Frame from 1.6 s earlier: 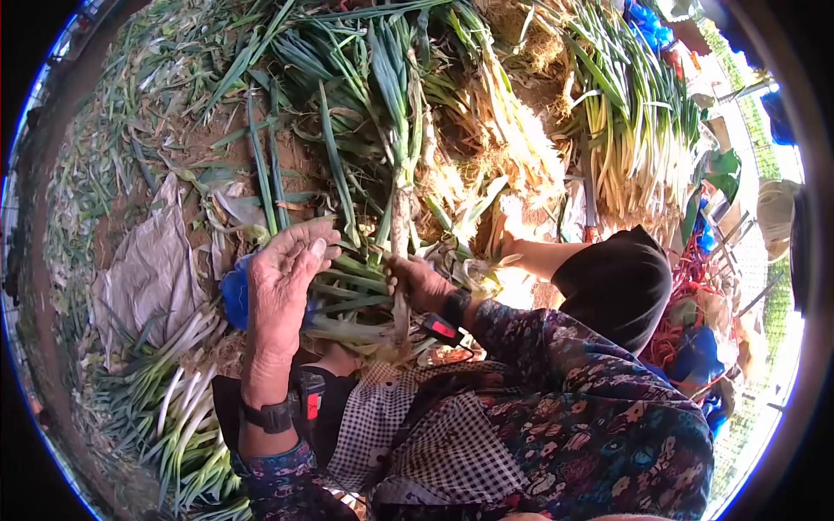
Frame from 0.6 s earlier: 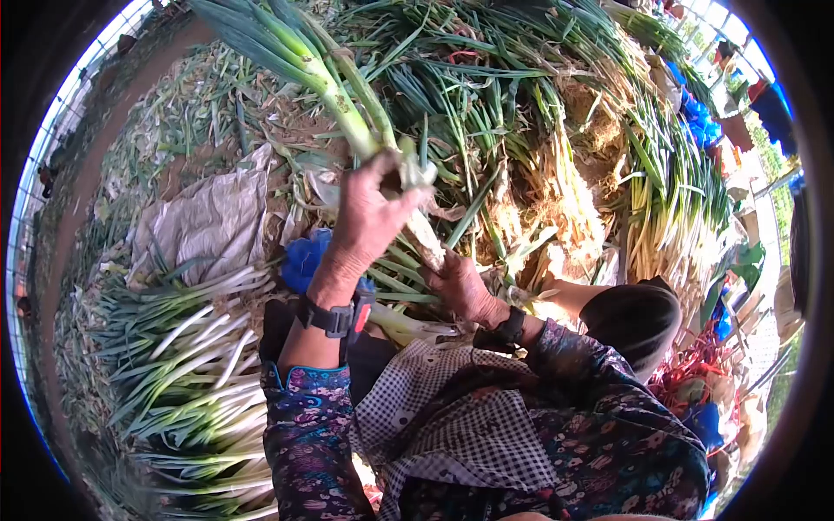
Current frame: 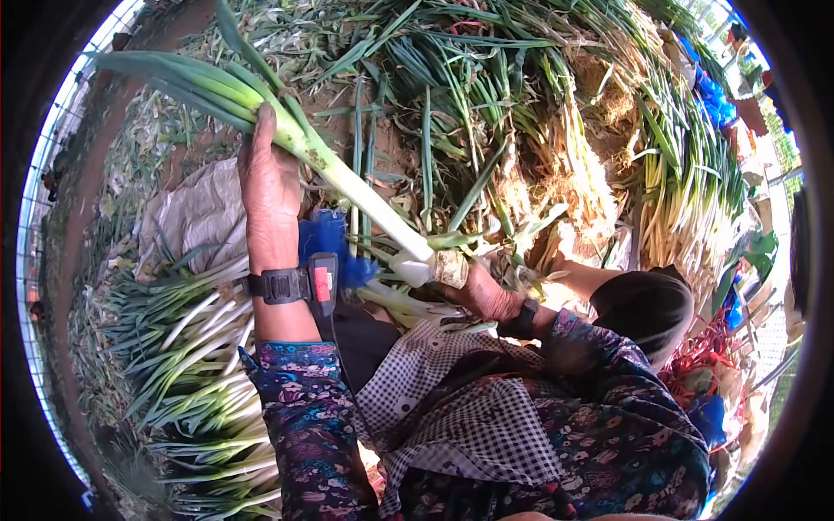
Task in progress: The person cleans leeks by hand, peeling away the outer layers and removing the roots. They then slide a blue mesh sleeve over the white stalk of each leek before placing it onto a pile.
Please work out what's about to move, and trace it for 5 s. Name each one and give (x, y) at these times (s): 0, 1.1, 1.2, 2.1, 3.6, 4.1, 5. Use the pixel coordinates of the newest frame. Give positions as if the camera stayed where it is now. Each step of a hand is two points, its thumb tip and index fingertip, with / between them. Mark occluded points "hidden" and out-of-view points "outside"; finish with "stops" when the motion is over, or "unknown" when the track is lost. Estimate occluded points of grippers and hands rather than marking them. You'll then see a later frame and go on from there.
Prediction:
large leek with long white stalk: (326, 163) (440, 183) (447, 197) (440, 202) (453, 193) (417, 158) (302, 190)
left hand: (265, 111)/(274, 95) (438, 164)/(436, 140) (447, 178)/(444, 151) (438, 167)/(428, 150) (406, 211)/(400, 188) (445, 190)/(453, 192) (203, 128)/(246, 110)
right hand: (436, 284)/(431, 264) (441, 180)/(424, 167) (434, 194)/(424, 188) (444, 252)/(450, 240) (445, 264)/(443, 252) (430, 266)/(426, 247) (462, 286)/(453, 283)

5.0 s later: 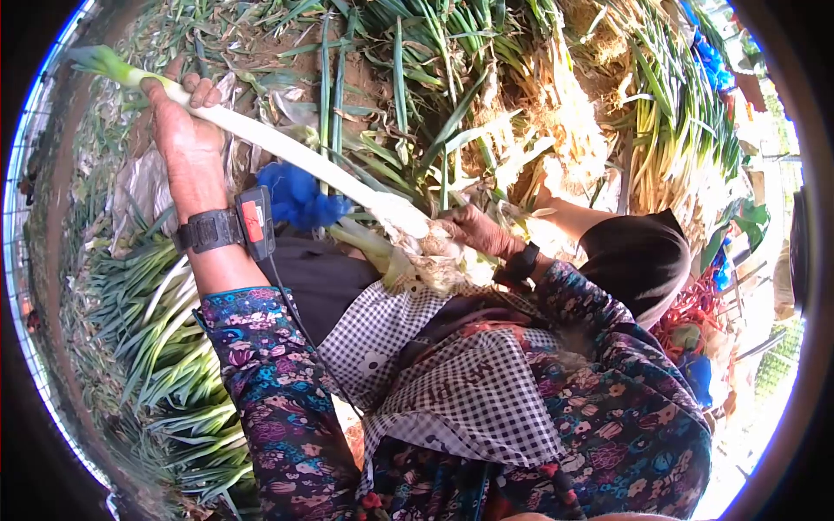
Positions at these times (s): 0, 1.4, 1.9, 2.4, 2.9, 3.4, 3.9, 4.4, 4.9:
large leek with long white stalk: (248, 128) (206, 146) (188, 119) (231, 137) (256, 122) (248, 121) (225, 87) (286, 136) (258, 109)
left hand: (140, 83)/(186, 54) (125, 127)/(128, 125) (153, 97)/(160, 95) (153, 106)/(156, 106) (173, 80)/(179, 84) (181, 91)/(186, 95) (217, 78)/(225, 77) (145, 109)/(194, 65) (207, 79)/(248, 70)
right hand: (437, 223)/(429, 219) (476, 213)/(473, 198) (308, 176)/(315, 152) (398, 241)/(399, 231) (409, 189)/(413, 172) (421, 197)/(419, 179) (408, 203)/(408, 177) (455, 208)/(455, 187) (400, 217)/(409, 197)

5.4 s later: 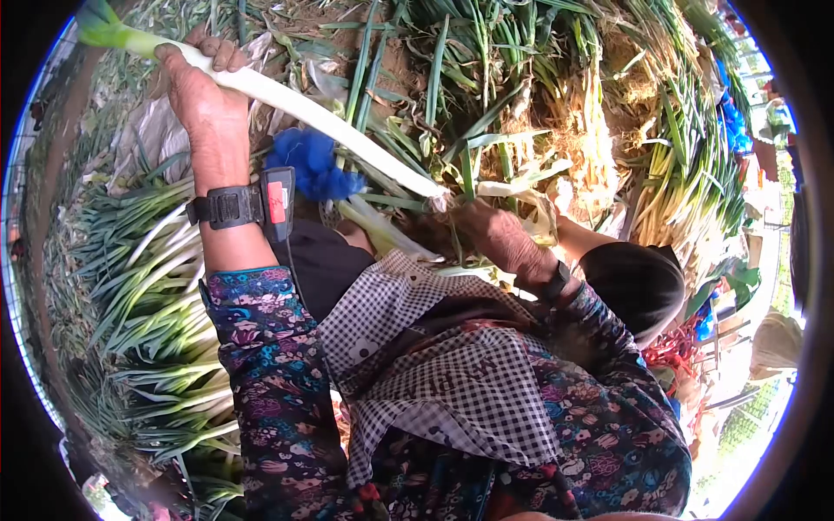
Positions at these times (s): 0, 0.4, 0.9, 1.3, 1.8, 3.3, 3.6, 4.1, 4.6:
large leek with long white stalk: (254, 85) (249, 96) (252, 101) (237, 113) (260, 99) (259, 85) (278, 88) (301, 77) (298, 88)
left hand: (156, 49)/(208, 30) (169, 75)/(196, 69) (157, 87)/(191, 74) (142, 64)/(172, 71) (145, 61)/(180, 66) (171, 52)/(196, 40) (176, 55)/(204, 45) (196, 37)/(225, 37) (205, 37)/(231, 38)
right hand: (473, 236)/(460, 225) (413, 167)/(414, 149) (405, 162)/(406, 158) (427, 170)/(419, 178) (464, 170)/(472, 146) (420, 193)/(430, 166) (432, 175)/(443, 166) (434, 163)/(442, 156) (482, 157)/(486, 140)

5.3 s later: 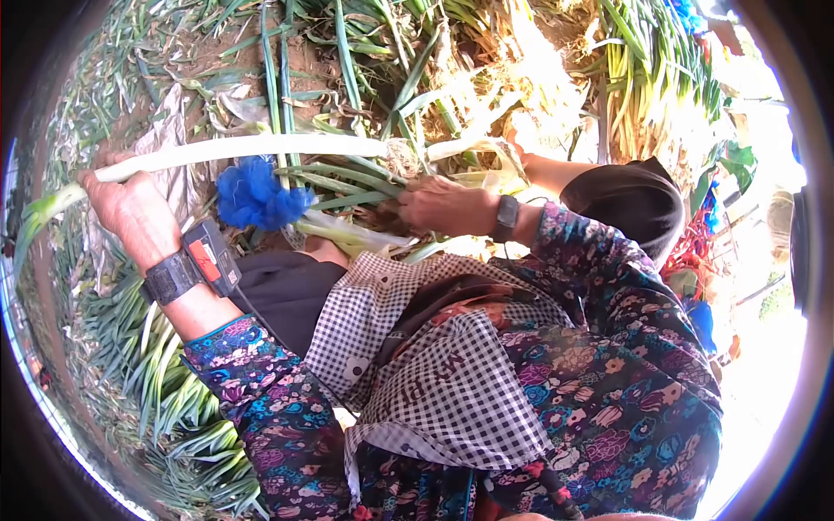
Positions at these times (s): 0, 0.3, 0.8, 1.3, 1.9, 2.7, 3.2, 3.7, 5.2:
large leek with long white stalk: (189, 154) (187, 154) (180, 160) (183, 159) (155, 138) (161, 145) (145, 157) (85, 253) hidden
left hand: (124, 153)/(115, 156) (123, 156)/(113, 158) (116, 150)/(110, 151) (114, 153)/(113, 155) (80, 126)/(105, 93) (67, 138)/(95, 98) (81, 151)/(99, 129) (57, 273)/(58, 264) (292, 22)/(308, 26)
right hand: (407, 218)/(408, 213) (357, 162)/(353, 147) (345, 144)/(349, 149) (398, 151)/(396, 132) (351, 185)/(344, 191) (361, 144)/(354, 158) (391, 163)/(381, 144) (455, 193)/(445, 180) (430, 0)/(420, 12)

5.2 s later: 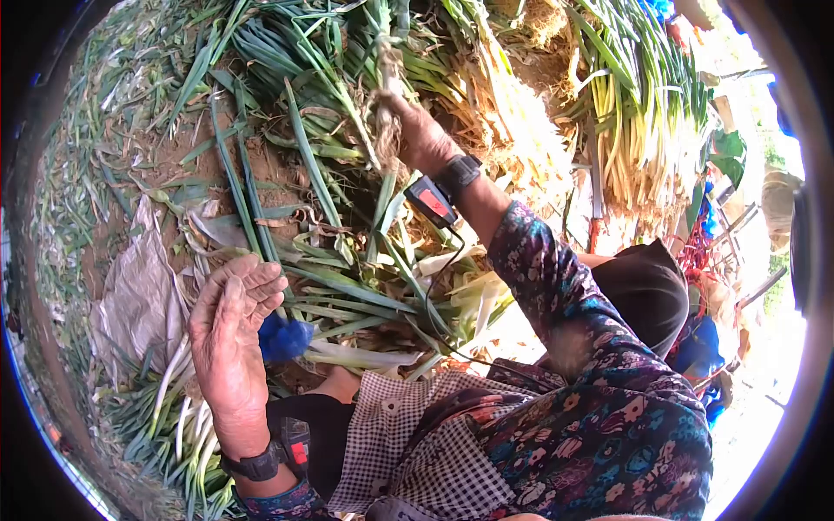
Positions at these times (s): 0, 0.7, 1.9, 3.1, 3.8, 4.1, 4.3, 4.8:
leek with splayed green leaves: (386, 59) (384, 230) (244, 276) (232, 387) (272, 361) (284, 375) (260, 379) (279, 387)
left hand: (229, 286)/(249, 260) (239, 315)/(253, 289) (249, 385)/(245, 354) (130, 373)/(122, 317) (171, 372)/(150, 303) (177, 379)/(147, 310) (146, 382)/(127, 317) (149, 398)/(147, 323)
right hand: (392, 107)/(383, 119) (378, 298)/(388, 306) (358, 332)/(352, 307) (330, 403)/(317, 403) (331, 344)/(309, 346) (324, 367)/(325, 355) (389, 382)/(386, 379) (308, 376)/(307, 361)

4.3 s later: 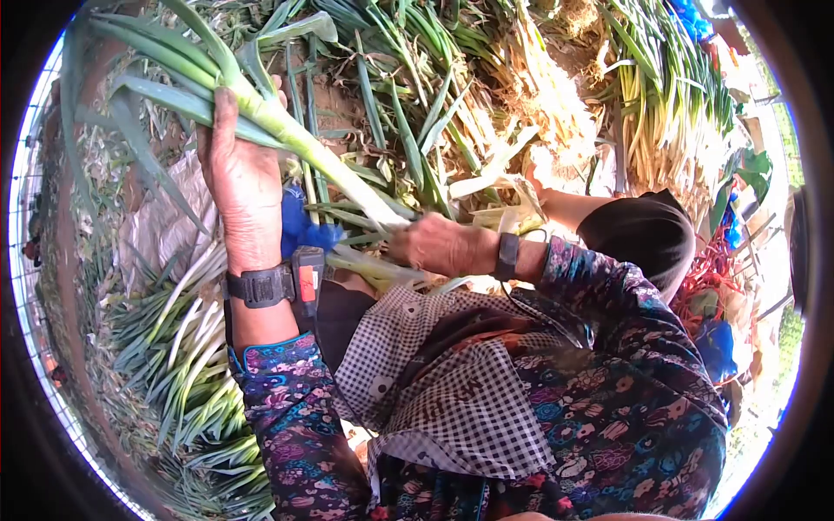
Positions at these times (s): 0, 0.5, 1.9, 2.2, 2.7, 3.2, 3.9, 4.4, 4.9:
leek with splayed green leaves: (310, 148) (325, 154) (259, 174) (247, 201) (262, 168) (231, 176) (231, 189) (234, 177) (244, 171)
left hand: (228, 96)/(230, 73) (227, 98)/(249, 73) (124, 142)/(146, 114) (103, 165)/(119, 160) (187, 107)/(212, 77) (135, 135)/(147, 133) (112, 171)/(117, 170) (129, 150)/(128, 159) (122, 155)/(123, 158)
right hand: (412, 249)/(410, 246) (349, 165)/(353, 156) (343, 221)/(326, 208) (386, 234)/(385, 243) (382, 236)/(382, 226) (407, 208)/(398, 175) (497, 253)/(485, 242) (360, 209)/(366, 200) (420, 177)/(409, 182)

